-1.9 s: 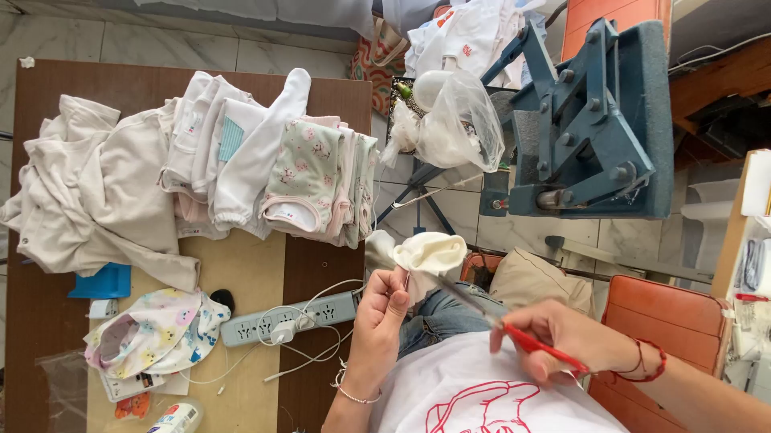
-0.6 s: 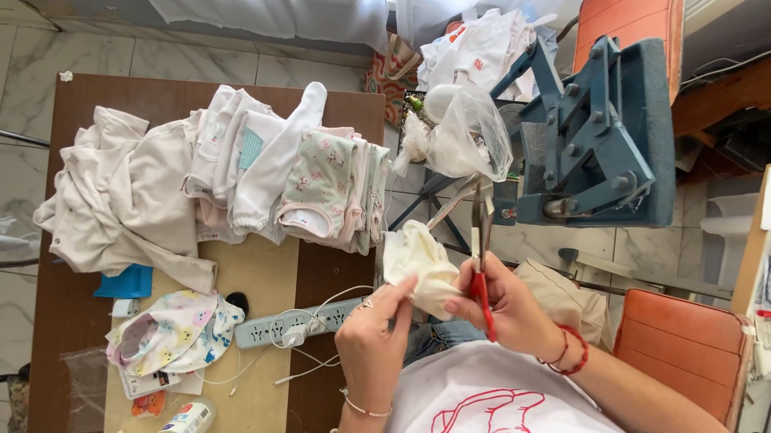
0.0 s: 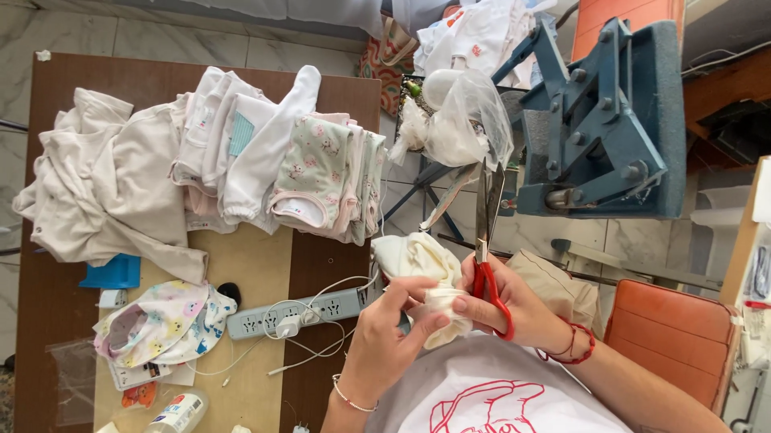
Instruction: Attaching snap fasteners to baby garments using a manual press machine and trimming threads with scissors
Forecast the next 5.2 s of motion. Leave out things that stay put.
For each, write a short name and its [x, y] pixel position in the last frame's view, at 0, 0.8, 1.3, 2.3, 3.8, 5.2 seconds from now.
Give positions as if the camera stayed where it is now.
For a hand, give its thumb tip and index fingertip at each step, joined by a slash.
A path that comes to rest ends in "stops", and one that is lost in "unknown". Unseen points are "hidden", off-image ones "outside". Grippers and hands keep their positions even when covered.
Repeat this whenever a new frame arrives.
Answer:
red-handled scissors: [484, 255] [526, 310] [519, 308] [442, 266] [324, 259] [324, 259]
cream baby garment: [429, 283] [432, 308] [430, 309] [403, 301] [451, 262] [488, 289]
left hand: [445, 318]/[431, 289] [427, 312]/[422, 327] [427, 307]/[420, 322] [428, 335]/[406, 356] [446, 284]/[440, 269] [460, 299]/[474, 316]
right hand: [456, 303]/[470, 288] [580, 312]/[543, 307] [561, 301]/[548, 304] [467, 296]/[449, 273] [478, 262]/[488, 255] [503, 290]/[508, 303]

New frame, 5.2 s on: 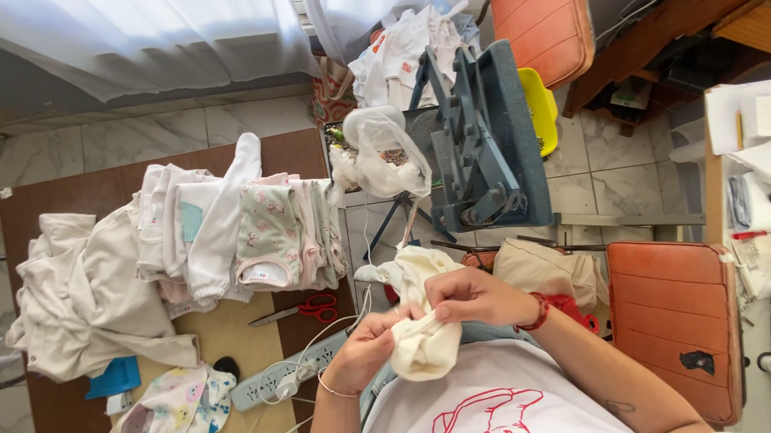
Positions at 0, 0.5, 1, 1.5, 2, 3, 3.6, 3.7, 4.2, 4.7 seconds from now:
cream baby garment: [423, 315] [415, 302] [416, 285] [416, 303] [414, 297] [446, 275] stops
left hand: [393, 335]/[418, 343] [398, 330]/[410, 321] [398, 332]/[402, 324] [400, 344]/[412, 332] [397, 312]/[418, 329] [431, 285]/[433, 289] [452, 280]/[457, 283] stops
right hand: [434, 313]/[449, 321] [433, 308]/[429, 305] [426, 305]/[451, 308] [429, 312]/[415, 306] [441, 316]/[443, 326] [504, 158]/[503, 159] [491, 146]/[480, 139] [501, 148]/[490, 142] [469, 224]/[490, 241] [507, 151]/[519, 142]

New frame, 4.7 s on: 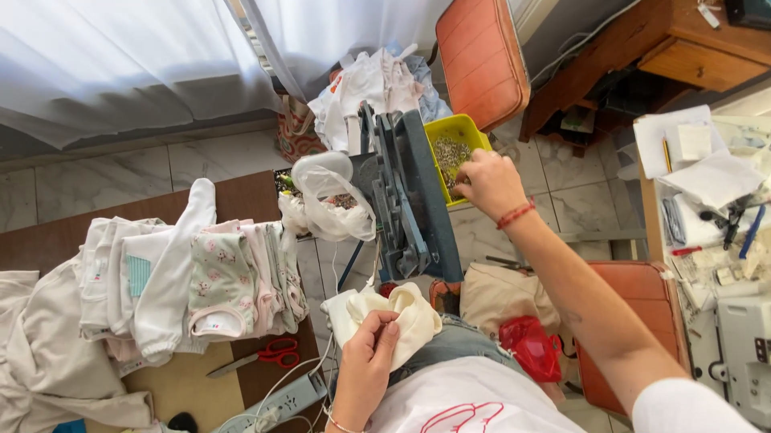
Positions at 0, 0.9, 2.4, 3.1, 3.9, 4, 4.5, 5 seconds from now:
cream baby garment: [395, 318] [387, 325] [380, 346] [429, 353] [419, 323] [419, 324] [414, 340] [415, 322]
left hand: [393, 325]/[401, 328] [388, 331]/[396, 333] [399, 362]/[403, 362] [434, 378]/[408, 374] [353, 330]/[337, 329] [358, 335]/[347, 327] [398, 403]/[399, 367] [405, 354]/[401, 335]
right hand: [452, 192]/[462, 184] [475, 176]/[462, 178] [422, 354]/[395, 321] [452, 413]/[426, 335] [434, 367]/[427, 344] [431, 351]/[423, 341] [435, 340]/[440, 344] [432, 341]/[431, 331]

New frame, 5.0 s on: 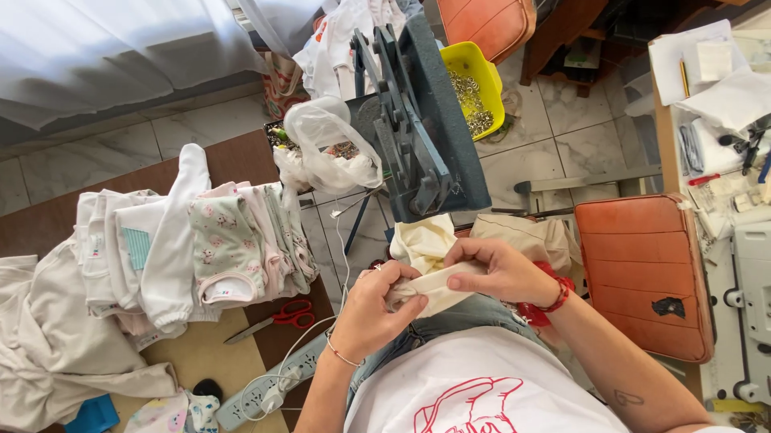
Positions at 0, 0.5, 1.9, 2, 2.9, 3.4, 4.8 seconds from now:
cream baby garment: [429, 268] [424, 251] [413, 240] [410, 236] [406, 268] [399, 278] [402, 270]
left hand: [421, 301]/[415, 283] [412, 246]/[412, 248] [398, 218]/[394, 220] [395, 215]/[394, 217] [443, 285]/[438, 286] [432, 293]/[427, 297] [435, 292]/[431, 293]
right hand: [449, 285]/[447, 276] [428, 237]/[422, 233] [427, 220]/[434, 211] [428, 204]/[430, 210] [433, 120]/[435, 127] [425, 120]/[433, 126] [455, 133]/[463, 125]

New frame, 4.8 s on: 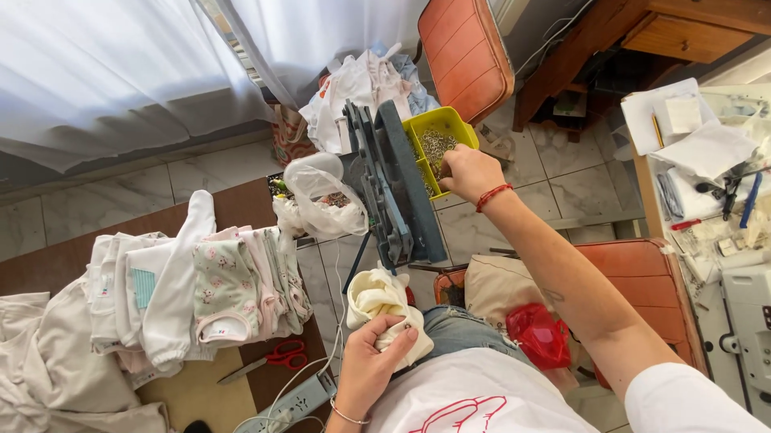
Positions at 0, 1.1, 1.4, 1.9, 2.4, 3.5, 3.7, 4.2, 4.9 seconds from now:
cream baby garment: [384, 310] [380, 317] [377, 316] [376, 316] [389, 328] [428, 319] [435, 320] [414, 297] [400, 276]
left hand: [414, 332]/[411, 333] [413, 337]/[408, 337] [409, 329]/[405, 329] [401, 328]/[405, 330] [376, 370]/[376, 372] [420, 327]/[411, 329] [420, 322]/[417, 322] [412, 311]/[407, 315] [382, 258]/[383, 264]
right hand: [439, 183]/[446, 176] [450, 173]/[449, 167] [421, 252]/[427, 255] [413, 257]/[413, 253] [430, 332]/[421, 321] [452, 323]/[432, 308] [457, 324]/[419, 310] [429, 307]/[427, 300] [419, 263]/[406, 251]

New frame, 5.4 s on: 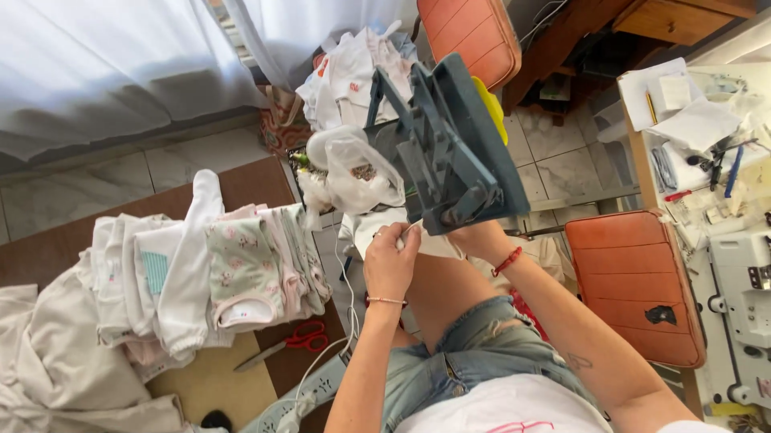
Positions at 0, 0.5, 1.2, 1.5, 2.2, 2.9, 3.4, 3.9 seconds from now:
cream baby garment: [422, 241] [430, 244] [436, 267] [444, 280] [439, 271] [449, 272] [443, 276] [440, 284]
left hand: [416, 229]/[414, 234] [416, 231]/[414, 233] [369, 297]/[344, 307] [432, 293]/[405, 278] [461, 302]/[445, 284] [458, 292]/[453, 285] [464, 294]/[456, 294] [442, 322]/[434, 327]
right hand: [433, 240]/[428, 224] [421, 232]/[421, 215] [488, 246]/[486, 239] [455, 274]/[441, 276] [463, 270]/[454, 271] [465, 270]/[451, 271] [466, 268]/[446, 276] [464, 161]/[470, 171]

